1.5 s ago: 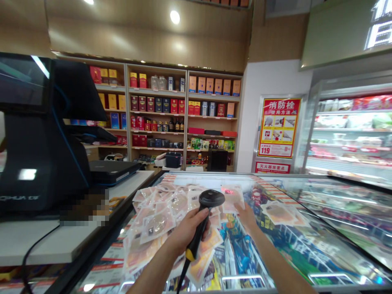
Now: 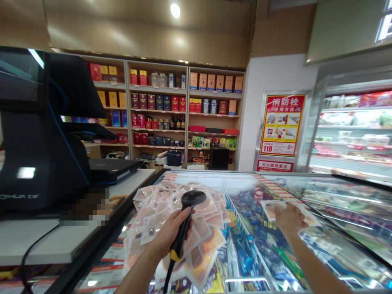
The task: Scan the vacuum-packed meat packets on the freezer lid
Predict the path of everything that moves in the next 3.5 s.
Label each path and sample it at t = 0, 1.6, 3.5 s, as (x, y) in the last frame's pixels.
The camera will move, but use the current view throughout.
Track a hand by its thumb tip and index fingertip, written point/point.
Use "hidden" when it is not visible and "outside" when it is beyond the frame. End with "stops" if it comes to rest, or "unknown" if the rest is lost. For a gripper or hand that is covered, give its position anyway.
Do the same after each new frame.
black and yellow barcode scanner: (187, 217) (202, 223) (166, 228)
left hand: (190, 208)/(193, 216) (205, 212)/(207, 221) (170, 216)/(174, 225)

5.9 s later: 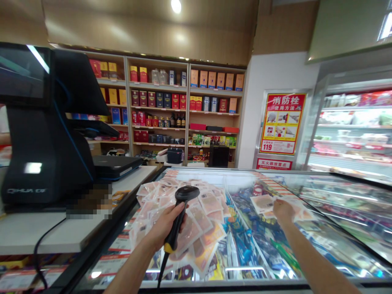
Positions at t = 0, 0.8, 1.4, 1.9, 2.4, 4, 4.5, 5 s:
black and yellow barcode scanner: (180, 212) (165, 216) (188, 220) (206, 219) (202, 215) (170, 228) (178, 225) (198, 221)
vacuum-packed meat packet: (210, 203) (217, 196) (220, 192) (233, 195) (241, 200) (262, 205) stops
vacuum-packed meat packet: hidden hidden hidden hidden hidden (214, 208) (221, 199) (231, 195)
left hand: (184, 203)/(186, 211) (170, 207)/(172, 217) (192, 211)/(194, 218) (211, 212)/(213, 219) (207, 206)/(208, 215) (174, 217)/(178, 225) (183, 215)/(184, 227) (202, 212)/(203, 221)

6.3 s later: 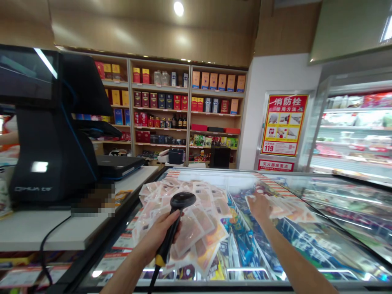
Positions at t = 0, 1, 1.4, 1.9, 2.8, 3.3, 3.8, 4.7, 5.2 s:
black and yellow barcode scanner: (175, 220) (177, 226) (190, 224) (195, 224) (200, 216) (195, 215) (181, 217) (171, 221) (176, 206)
vacuum-packed meat packet: hidden (229, 200) (235, 195) (236, 197) (241, 195) (250, 199) stops
left hand: (180, 211)/(182, 220) (181, 215)/(184, 223) (193, 214)/(196, 223) (199, 215)/(202, 223) (203, 206)/(207, 214) (198, 204)/(203, 212) (184, 206)/(188, 214) (173, 210)/(178, 217) (181, 195)/(184, 202)
right hand: (249, 197)/(252, 195) (233, 198)/(234, 200) (233, 199)/(238, 199) (235, 197)/(237, 196) (239, 200)/(242, 198) (248, 202)/(252, 205) unknown

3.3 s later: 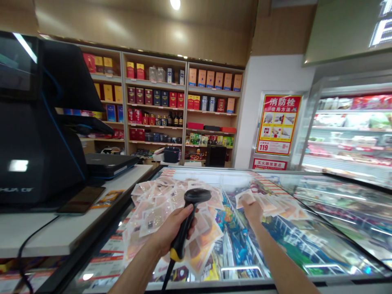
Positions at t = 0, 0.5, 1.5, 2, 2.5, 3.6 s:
black and yellow barcode scanner: (189, 216) (174, 218) (163, 223) (169, 207) (188, 198) (188, 203)
vacuum-packed meat packet: hidden hidden hidden (189, 208) (226, 189) (237, 198)
left hand: (192, 204)/(198, 212) (178, 207)/(182, 215) (166, 211)/(171, 219) (175, 196)/(178, 202) (190, 190)/(195, 197) (191, 196)/(195, 201)

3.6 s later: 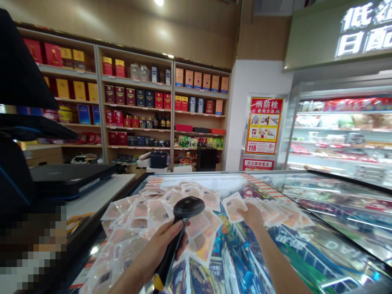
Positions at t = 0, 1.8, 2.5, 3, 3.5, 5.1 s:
black and yellow barcode scanner: (180, 230) (180, 229) (192, 222) (199, 228) (184, 219) (187, 221)
vacuum-packed meat packet: (235, 207) (254, 204) (254, 204) (254, 204) hidden hidden
vacuum-packed meat packet: hidden (223, 199) (228, 203) (230, 202) (240, 204) (255, 205)
left hand: (184, 220)/(190, 225) (185, 222)/(187, 228) (197, 217)/(199, 221) (204, 224)/(207, 231) (188, 211)/(192, 215) (189, 212)/(196, 215)
right hand: (240, 209)/(242, 208) (227, 199)/(226, 199) (234, 202)/(231, 200) (235, 202)/(233, 202) (244, 201)/(245, 198) (233, 199)/(232, 201)

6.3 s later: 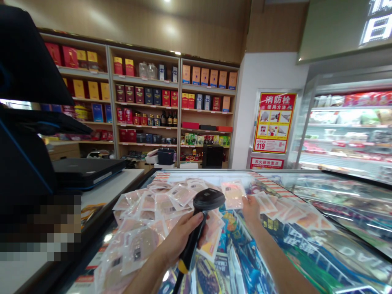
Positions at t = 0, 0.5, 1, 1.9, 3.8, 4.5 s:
black and yellow barcode scanner: (200, 221) (199, 220) (190, 213) (187, 212) (192, 216) (190, 215)
vacuum-packed meat packet: (233, 195) (233, 195) (246, 201) (259, 201) (259, 201) hidden
left hand: (203, 212)/(209, 219) (203, 213)/(208, 219) (194, 204)/(198, 210) (190, 201)/(195, 208) (195, 206)/(201, 213) (194, 205)/(197, 215)
right hand: (243, 197)/(243, 198) (243, 196)/(241, 196) (256, 200)/(257, 200) (229, 207)/(231, 202) unknown

